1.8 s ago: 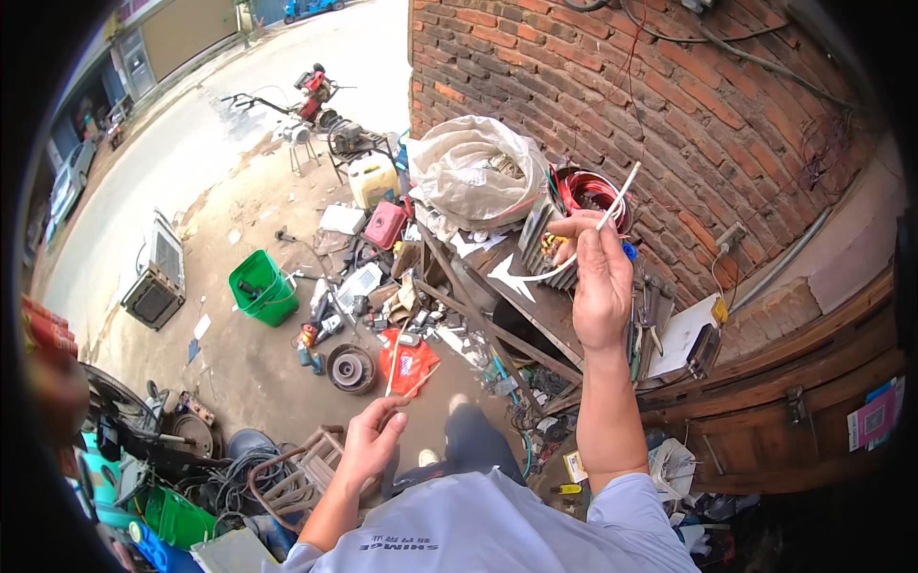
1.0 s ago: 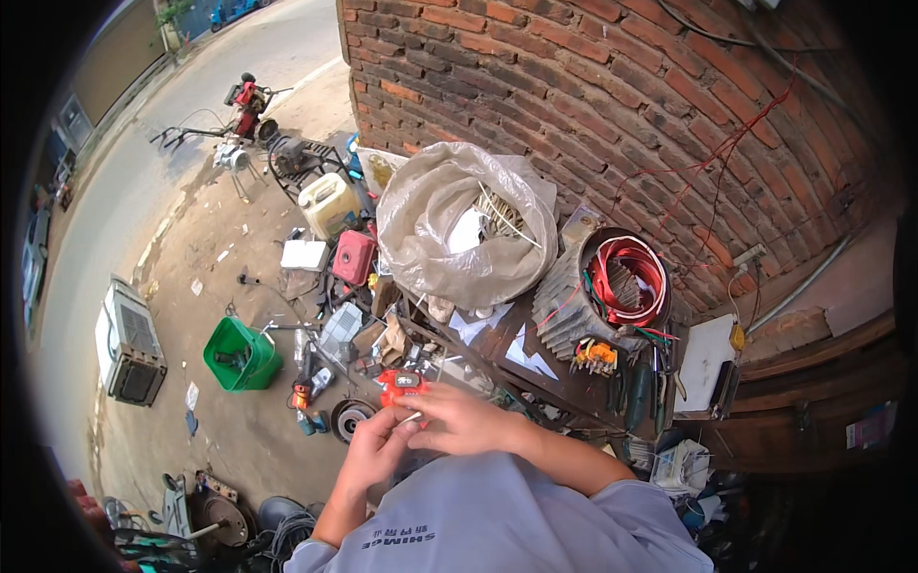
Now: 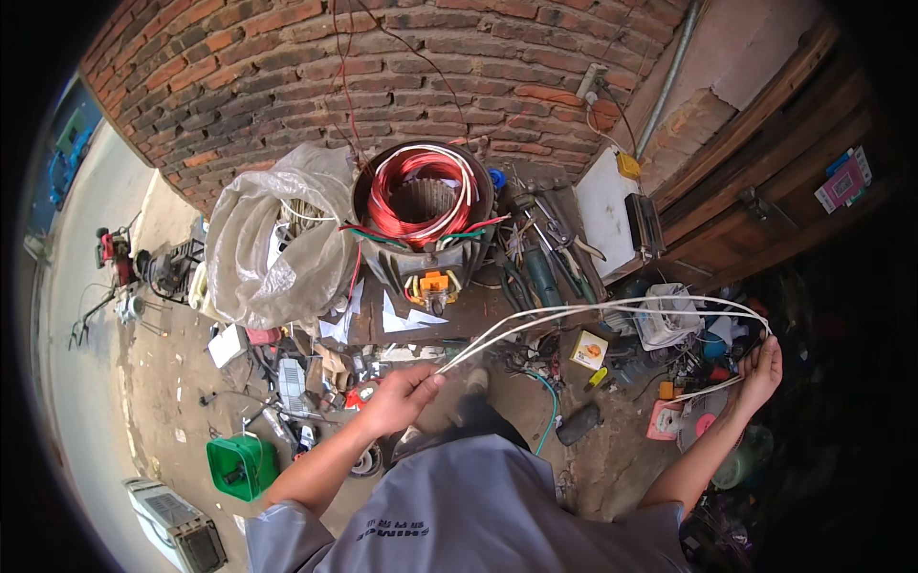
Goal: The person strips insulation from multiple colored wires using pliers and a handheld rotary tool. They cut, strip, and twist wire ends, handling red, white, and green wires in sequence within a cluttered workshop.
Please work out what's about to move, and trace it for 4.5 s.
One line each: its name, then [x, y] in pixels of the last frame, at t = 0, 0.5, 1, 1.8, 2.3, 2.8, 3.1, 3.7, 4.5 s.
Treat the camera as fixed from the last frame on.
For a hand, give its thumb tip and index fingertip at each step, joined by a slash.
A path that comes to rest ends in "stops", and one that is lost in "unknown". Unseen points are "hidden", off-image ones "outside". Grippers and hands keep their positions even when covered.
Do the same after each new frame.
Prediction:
long white insulation sleeve: [617, 302] [541, 169] [513, 153] [619, 365] [584, 380] [560, 345] [536, 343] [499, 163] [463, 164]
long white insulation sleeve: [617, 309] [572, 168] [558, 191] stops
left hand: [441, 379]/[446, 378] [502, 239]/[505, 238] [513, 236]/[510, 224] [501, 399]/[504, 379] [495, 379]/[492, 370] [537, 356]/[528, 350] [517, 366]/[515, 349] [358, 172]/[375, 160] [430, 210]/[415, 176]
right hand: [771, 338]/[762, 333] [601, 238]/[591, 237] [555, 260]/[559, 259] [624, 244]/[609, 247] [699, 369]/[704, 366] [590, 343]/[586, 335] [557, 340]/[553, 324] [553, 184]/[561, 173] [502, 156]/[509, 153]

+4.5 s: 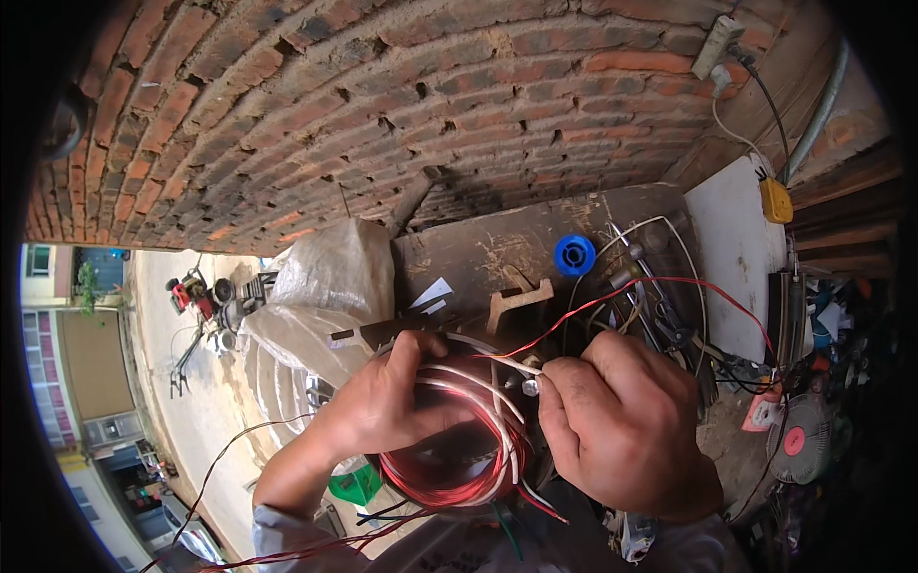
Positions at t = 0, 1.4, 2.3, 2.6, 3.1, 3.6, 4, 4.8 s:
long white insulation sleeve: [499, 358] [512, 364] [559, 401] [565, 405] [546, 405] [526, 454] [528, 493] [534, 488]
left hand: [464, 420]/[433, 349] [480, 348]/[474, 327] [547, 364]/[502, 274] [548, 366]/[500, 277] [548, 361]/[507, 278] [492, 463]/[530, 446] [503, 480]/[517, 480] [491, 472]/[505, 465]
right hand: [563, 391]/[576, 394] [549, 412]/[535, 385] [556, 470]/[579, 438] [596, 483]/[605, 464] [549, 469]/[537, 450] [547, 474]/[530, 451] [554, 516]/[559, 496] [541, 504]/[553, 500]

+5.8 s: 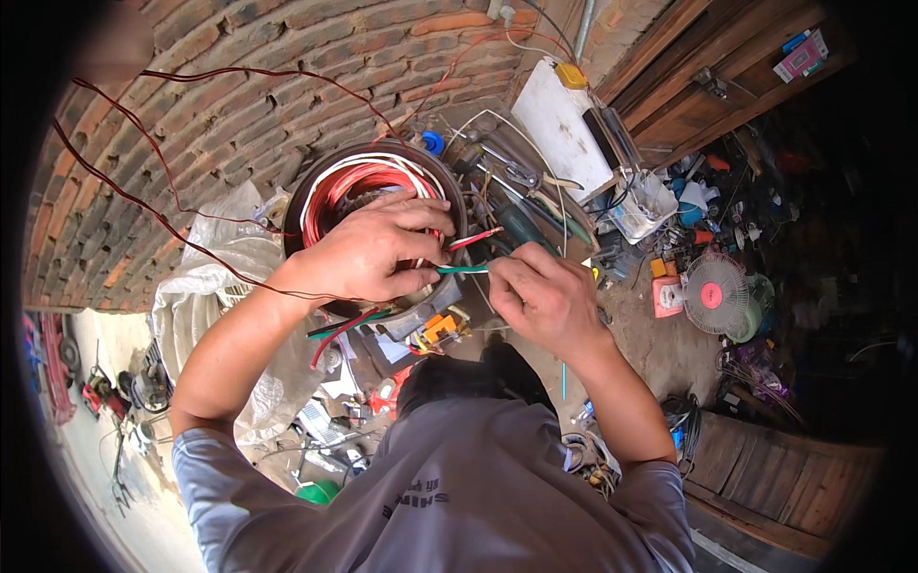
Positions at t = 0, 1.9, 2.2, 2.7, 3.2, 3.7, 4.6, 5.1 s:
long white insulation sleeve: [475, 268] [459, 213] [458, 207] [459, 200] [459, 215] [472, 251] [491, 265] [495, 342]
metal cutting pliers: [521, 178] [521, 178] [519, 180] [575, 194] [631, 254] [542, 326] [525, 326] [537, 314]
left hand: [424, 279]/[440, 260] [477, 341]/[484, 342] [474, 339]/[480, 341] [485, 332]/[491, 330] [483, 327]/[489, 331] [488, 330]/[492, 331] [503, 328]/[506, 334] [498, 343]/[497, 346]
right hand: [496, 281]/[497, 271] [546, 205]/[547, 192] [551, 197]/[551, 182] [579, 200]/[579, 197] [611, 244]/[617, 248] [548, 347]/[543, 340] [539, 346]/[501, 339] [547, 334]/[508, 309]

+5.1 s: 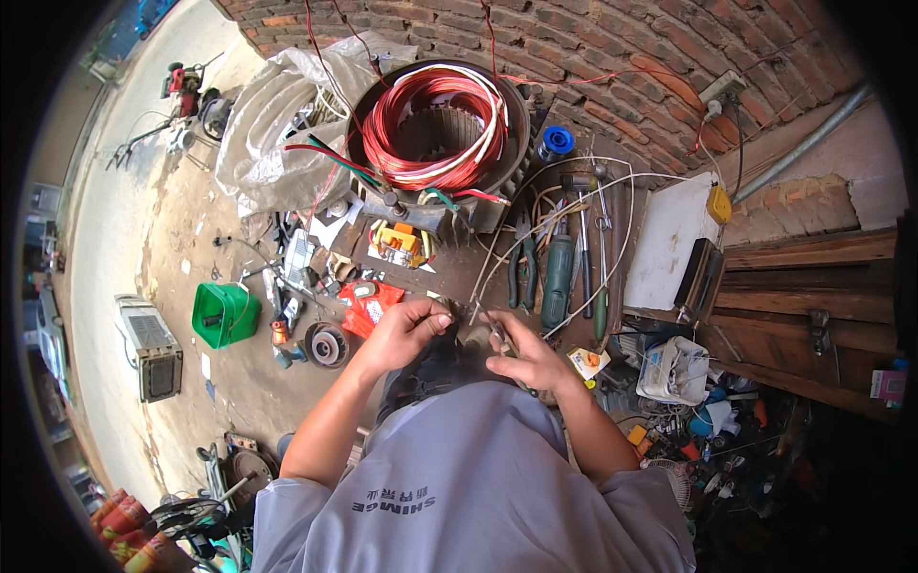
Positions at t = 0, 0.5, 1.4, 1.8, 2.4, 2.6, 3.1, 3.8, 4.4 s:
long white insulation sleeve: [448, 318] [469, 335] [700, 359] [733, 411] [655, 456] [670, 459] [634, 454] [673, 472] [767, 443]
metal cutting pliers: [499, 335] [563, 289] [641, 291] stops
thin red copper lead wire: [610, 76] [610, 76] [642, 138] [624, 239] [632, 259] [624, 266] [629, 268] [659, 264] [646, 268]
left hand: [448, 320]/[447, 323] [446, 346]/[447, 334] [657, 145]/[677, 158] [663, 251]/[677, 257] [667, 282]/[680, 275] [668, 283]/[671, 279] [681, 282]/[675, 277] [698, 273]/[697, 267] [689, 284]/[696, 286]
right hand: [490, 358]/[487, 311] [537, 299]/[554, 260] [604, 370]/[597, 355] [650, 306]/[680, 300] [669, 288]/[681, 287] [672, 296]/[678, 294] [684, 283]/[702, 288] [712, 292]/[717, 292] [759, 400]/[734, 354]

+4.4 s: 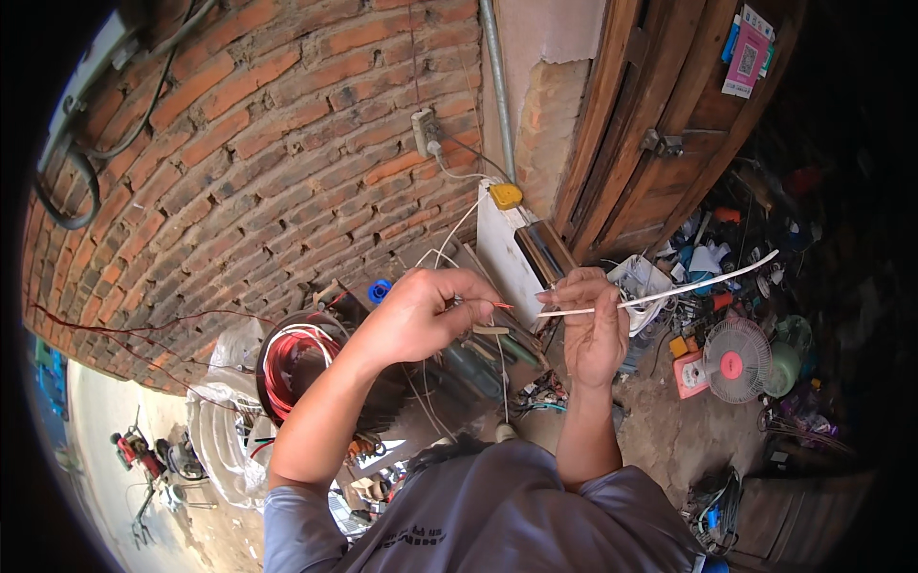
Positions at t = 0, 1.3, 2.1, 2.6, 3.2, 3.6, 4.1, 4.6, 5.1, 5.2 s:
long white insulation sleeve: [663, 295] [618, 345] [621, 352] [607, 356] [596, 333] [572, 322] [512, 285] [485, 259] [462, 271] [460, 267]
thin red copper lead wire: [495, 304] [476, 284] [477, 286] [474, 288] [448, 291] [407, 275] [368, 259] [357, 270] stops
left hand: [485, 310]/[494, 302] [458, 292]/[474, 279] [461, 292]/[474, 285] [459, 293]/[472, 285] [456, 299]/[459, 280] [380, 279]/[379, 273] [353, 269]/[349, 264] [347, 288]/[343, 281] [341, 292]/[341, 282] [339, 293]/[340, 282]
right hand: [613, 292]/[564, 297] [531, 304]/[524, 292] [509, 296]/[508, 284] [498, 300]/[500, 288] [464, 297]/[463, 284] [441, 283]/[439, 273] [395, 261]/[392, 251] [374, 257]/[372, 256] [361, 268]/[363, 268] [356, 268]/[358, 267]

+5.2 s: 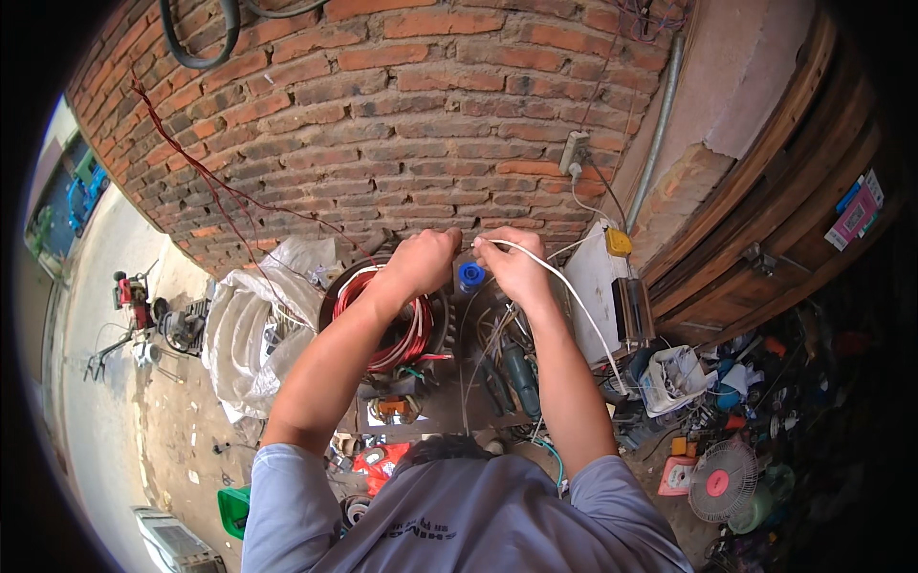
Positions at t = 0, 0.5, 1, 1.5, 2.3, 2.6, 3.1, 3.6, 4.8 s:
long white insulation sleeve: [569, 288] [574, 268] [540, 271] [546, 268] [537, 237] [534, 242] [507, 254] [514, 210] [416, 229]
thin red copper lead wire: [466, 248] [459, 240] [442, 243] [449, 242] [426, 247] [428, 250] [428, 245] [578, 232] [506, 231]
left hand: [446, 257]/[449, 247] [437, 248]/[436, 243] [429, 247]/[428, 240] [428, 249]/[426, 242] [415, 252]/[409, 246] [410, 256]/[407, 250] [410, 255]/[407, 251] [463, 240]/[475, 214] [403, 274]/[387, 257]
right hand: [477, 243]/[477, 243] [473, 231]/[473, 230] [446, 237]/[447, 235] [457, 232]/[454, 237] [432, 234]/[433, 240] [435, 234]/[436, 237] [425, 248]/[425, 249] [550, 219]/[545, 209] [546, 234]/[546, 224]

